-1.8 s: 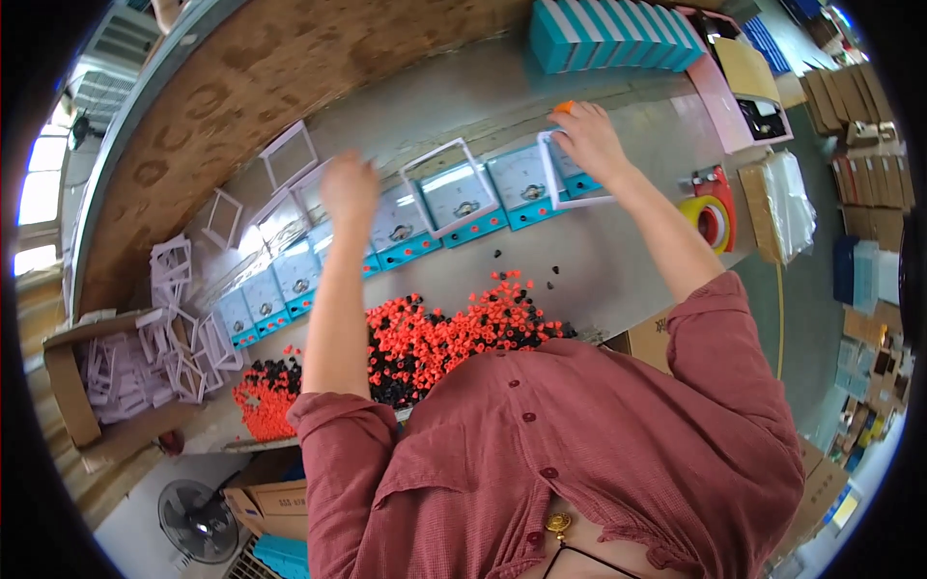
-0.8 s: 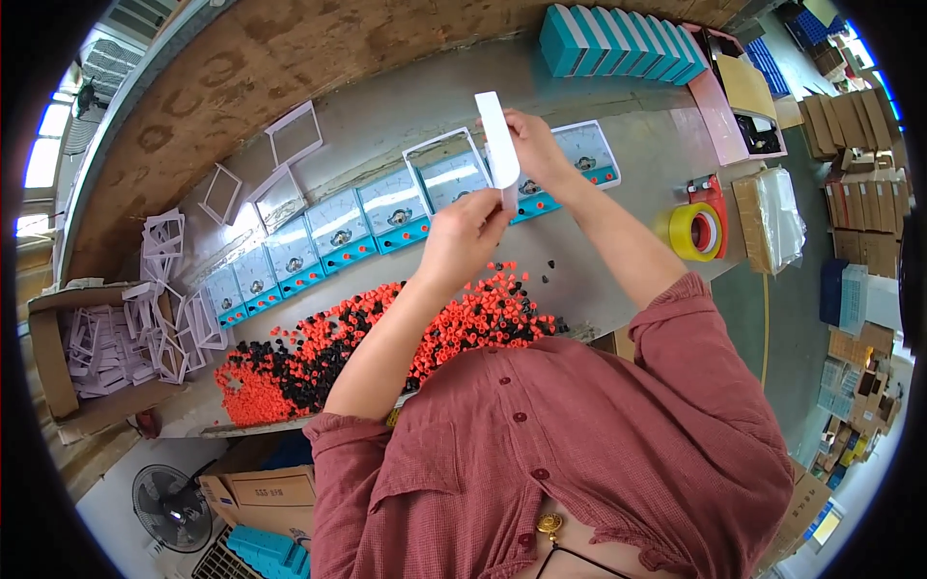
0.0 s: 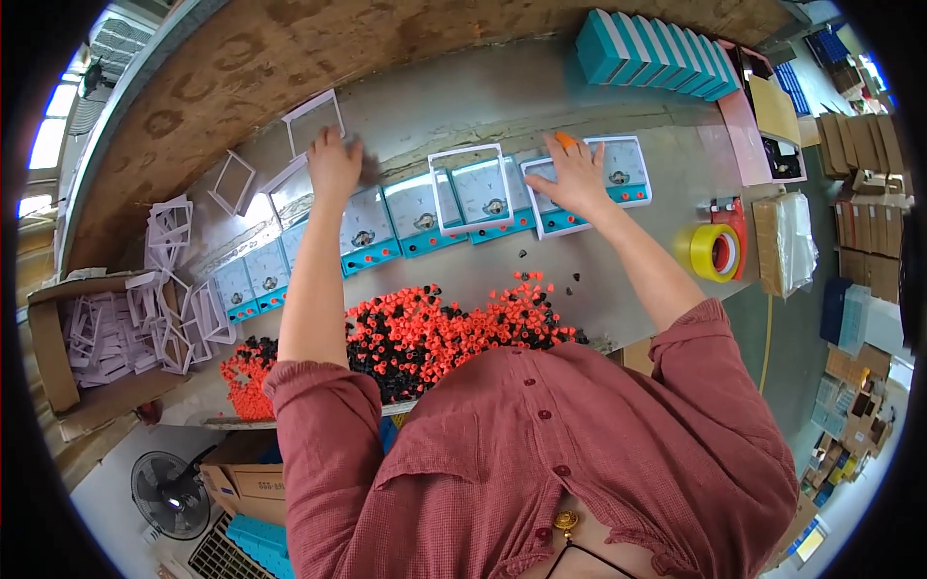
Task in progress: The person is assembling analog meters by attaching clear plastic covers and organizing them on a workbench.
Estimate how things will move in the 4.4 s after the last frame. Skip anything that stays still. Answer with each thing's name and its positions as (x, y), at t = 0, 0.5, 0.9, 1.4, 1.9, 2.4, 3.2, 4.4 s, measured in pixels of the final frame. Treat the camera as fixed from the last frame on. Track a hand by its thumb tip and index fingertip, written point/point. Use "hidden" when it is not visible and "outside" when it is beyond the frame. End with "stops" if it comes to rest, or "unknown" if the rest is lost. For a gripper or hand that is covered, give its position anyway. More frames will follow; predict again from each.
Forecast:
white-rimmed plastic cover: (471, 188) (499, 197) stops
white-rimmed plastic cover: (314, 122) (350, 128) (359, 199) (425, 214) stops
white-rimmed plastic cover: (288, 191) (288, 191) (288, 191) (297, 194) (341, 172) (374, 221) (387, 214) (387, 214)
white-rimmed plastic cover: (232, 182) (232, 182) (232, 182) (232, 182) (232, 182) (242, 174) (329, 239) (342, 226)
white-rimmed plastic cover: (213, 310) (213, 310) (213, 310) (213, 310) (213, 310) (213, 310) (213, 310) (285, 267)
left hand: (358, 143)/(343, 125) (355, 159)/(353, 165) (386, 233)/(390, 228) (323, 194)/(318, 196) (340, 207)/(344, 205) (267, 198)/(255, 191) (260, 295)/(253, 285) (247, 311)/(241, 296)
right hand: (535, 176)/(549, 136) (491, 169)/(486, 160) (467, 179)/(477, 140) (424, 177)/(420, 167) (360, 166)/(369, 129) (357, 196)/(354, 185) (315, 217)/(312, 200) (266, 247)/(274, 221)

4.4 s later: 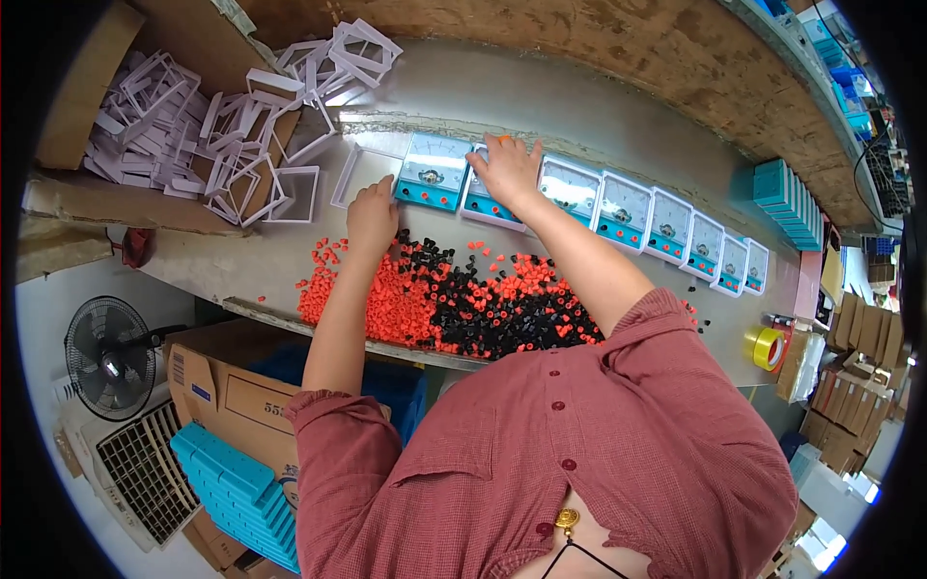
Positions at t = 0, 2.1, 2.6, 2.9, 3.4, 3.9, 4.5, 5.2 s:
teal analog meter: (755, 268) (755, 268) (755, 268) (755, 268) (755, 268) (755, 268) (755, 262) (759, 243)
teal analog meter: (731, 265) (731, 265) (731, 265) (758, 271) (761, 265) (763, 265) (738, 252) (743, 232)
teal analog meter: (704, 246) (704, 246) (704, 246) (704, 246) (704, 246) (737, 233) (726, 241) (731, 217)
teal analog meter: (668, 226) (668, 226) (687, 220) (700, 225) (711, 221) (710, 219) (710, 220) (718, 207)
teal analog meter: (623, 211) (660, 199) (645, 195) stops
teal analog meter: (569, 193) (647, 190) (637, 182) stops
teal analog meter: (492, 195) (625, 179) (616, 175) stops
teal analog meter: (433, 172) (603, 166) (589, 165) stops
white-rimmed plastic cover: (756, 265) (756, 265) (756, 265) (756, 265) (756, 265) (756, 265) (761, 264) (761, 236)
white-rimmed plastic cover: (705, 243) (705, 243) (705, 243) (705, 243) (705, 243) (740, 238) (730, 245) (742, 210)
white-rimmed plastic cover: (733, 262) (733, 262) (733, 262) (760, 269) (766, 270) (767, 269) (743, 257) (748, 222)
white-rimmed plastic cover: (669, 223) (669, 223) (691, 221) (704, 230) (715, 225) (714, 223) (715, 225) (727, 197)
white-rimmed plastic cover: (624, 207) (667, 203) (650, 201) stops
white-rimmed plastic cover: (571, 188) (652, 190) (645, 187) stops
white-rimmed plastic cover: (497, 187) (634, 183) (623, 180) stops
white-rimmed plastic cover: (366, 177) (613, 170) (600, 171) stops
left hand: (388, 203)/(389, 184) (602, 188)/(574, 146) (694, 234)/(685, 194) (702, 247)/(702, 202) (716, 251)/(710, 200) (717, 245)/(711, 204) (720, 240)/(706, 213) (718, 205)/(702, 197)
right hand: (472, 154)/(489, 137) (644, 234)/(668, 205) (702, 262)/(728, 242) (718, 280)/(743, 257) (742, 287)/(766, 272) (718, 264)/(747, 245) (767, 271)/(754, 265) (779, 266)/(759, 244)

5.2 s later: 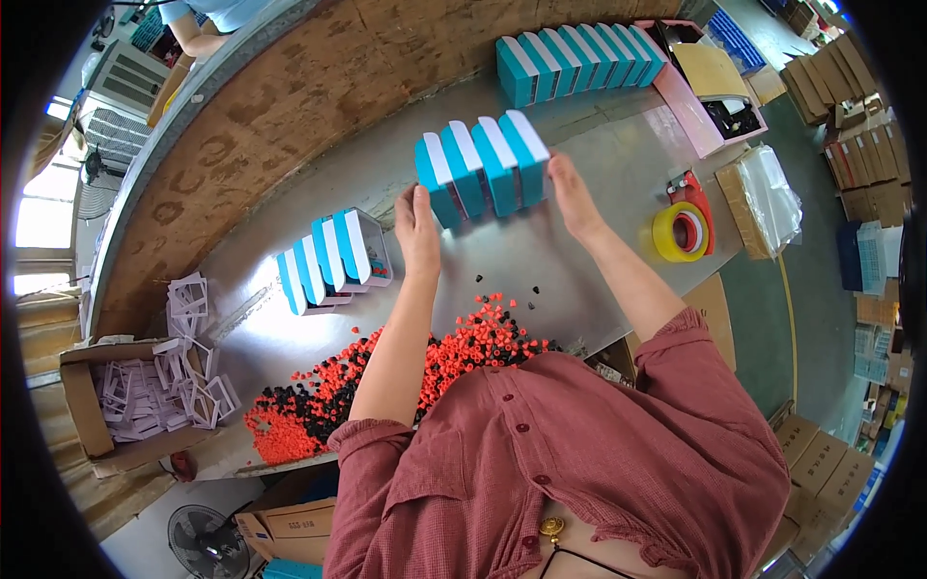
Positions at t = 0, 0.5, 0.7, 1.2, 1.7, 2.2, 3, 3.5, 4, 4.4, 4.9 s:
teal analog meter: (523, 156) (514, 160) (502, 114) (495, 78) (495, 78) (495, 78) hidden hidden hidden hidden hidden
teal analog meter: (494, 166) (489, 169) (478, 126) (473, 87) (473, 87) (473, 87) hidden hidden hidden hidden hidden
teal analog meter: (462, 171) (457, 170) (451, 130) (451, 96) (451, 96) (451, 96) hidden hidden hidden hidden hidden
teal analog meter: (436, 179) (431, 179) (426, 139) (350, 154) stops
teal analog meter: (361, 246) (361, 246) (361, 246) (361, 246) (394, 189) (409, 169) hidden hidden hidden hidden hidden
teal analog meter: (329, 255) (329, 255) (329, 255) (329, 255) (370, 208) (386, 185) hidden hidden hidden hidden hidden
teal analog meter: (309, 271) (309, 271) (309, 271) (309, 271) (343, 222) (357, 194) hidden hidden hidden hidden hidden
teal analog meter: (290, 282) (290, 282) (290, 282) (297, 282) (321, 234) (335, 206) hidden hidden hidden hidden hidden
white-rimmed plastic cover: (530, 142) (523, 152) (511, 105) hidden hidden hidden hidden hidden hidden hidden hidden
white-rimmed plastic cover: (468, 151) (464, 162) (456, 118) hidden hidden hidden hidden hidden hidden hidden hidden
white-rimmed plastic cover: (500, 146) (496, 161) (486, 116) hidden hidden hidden hidden hidden hidden hidden hidden
white-rimmed plastic cover: (439, 159) (439, 172) (431, 129) hidden hidden hidden hidden hidden hidden hidden hidden
white-rimmed plastic cover: (371, 246) (371, 246) (371, 246) (371, 246) (393, 171) (411, 155) hidden hidden hidden hidden hidden
white-rimmed plastic cover: (336, 253) (336, 253) (336, 253) (336, 253) (368, 191) (390, 177) hidden hidden hidden hidden hidden
white-rimmed plastic cover: (316, 269) (316, 269) (316, 269) (316, 269) (341, 207) (362, 188) hidden hidden hidden hidden hidden
white-rimmed plastic cover: (297, 281) (297, 281) (297, 281) (302, 279) (321, 220) (340, 200) hidden hidden hidden hidden hidden
left hand: (417, 188)/(420, 186) (447, 202)/(438, 189) (437, 156)/(423, 146) (273, 253)/(256, 267) (327, 248)/(324, 244) (375, 226)/(337, 208) (365, 250)/(368, 238) (354, 510)/(341, 495) (453, 536)/(443, 530) (576, 507)/(582, 503) (581, 535)/(584, 528)
right hand: (566, 156)/(542, 149) (528, 172)/(523, 168) (515, 122)/(517, 113) (397, 206)/(403, 227) (400, 205)/(409, 180) (405, 224)/(401, 175) (436, 295)/(423, 275) (362, 437)/(348, 429) (373, 523)/(360, 527) (381, 567)/(366, 576) (363, 540)/(345, 537)

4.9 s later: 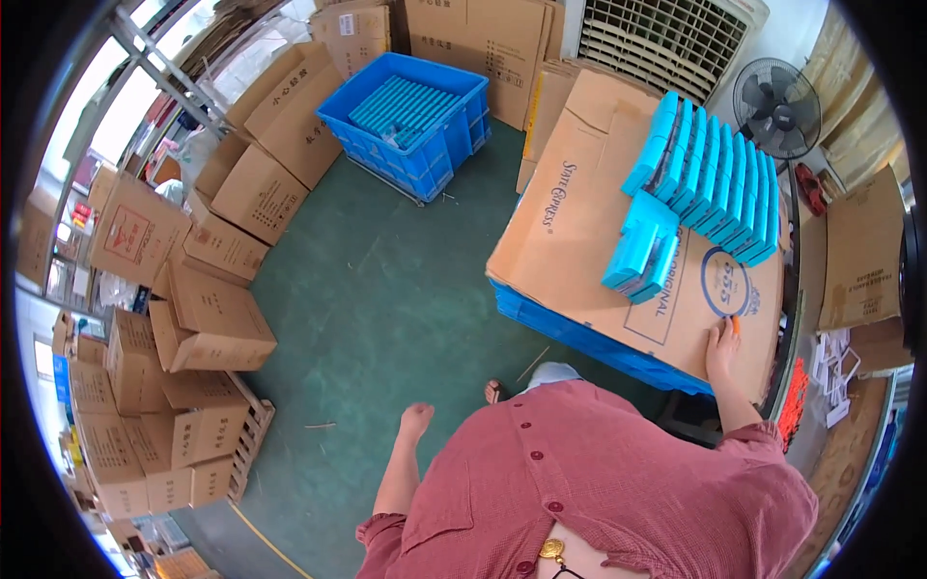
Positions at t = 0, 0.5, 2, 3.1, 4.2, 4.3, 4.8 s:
left hand: (431, 408)/(428, 409) (409, 256)/(406, 247) (580, 73)/(590, 59) (521, 289)/(529, 286) (651, 452)/(645, 455) (650, 452)/(644, 455) (714, 474)/(720, 474)
right hand: (714, 328)/(728, 315) (727, 348)/(744, 338) (418, 301)/(415, 313) (374, 437)/(377, 440) (547, 555)/(542, 557) (576, 554)/(573, 555) (669, 529)/(669, 527)

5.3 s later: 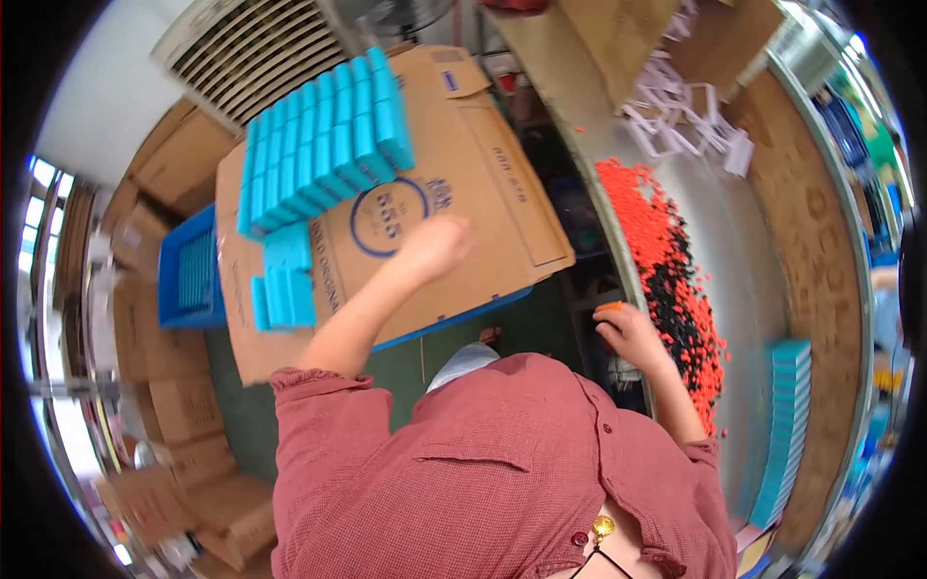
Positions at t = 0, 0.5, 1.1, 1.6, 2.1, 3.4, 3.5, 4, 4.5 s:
left hand: (469, 248)/(466, 228) (279, 308)/(257, 302) (244, 304)/(230, 294) (394, 366)/(398, 367) (391, 371)/(393, 370) (479, 349)/(481, 346) (479, 350)/(481, 347) (553, 365)/(550, 356) (550, 319)/(546, 323)
right hand: (601, 328)/(600, 318) (420, 250)/(421, 243) (453, 278)/(451, 274) (590, 430)/(594, 421) (563, 516)/(558, 504) (573, 485)/(580, 481) (600, 505)/(607, 500) (650, 402)/(645, 401) (559, 356)/(562, 346)

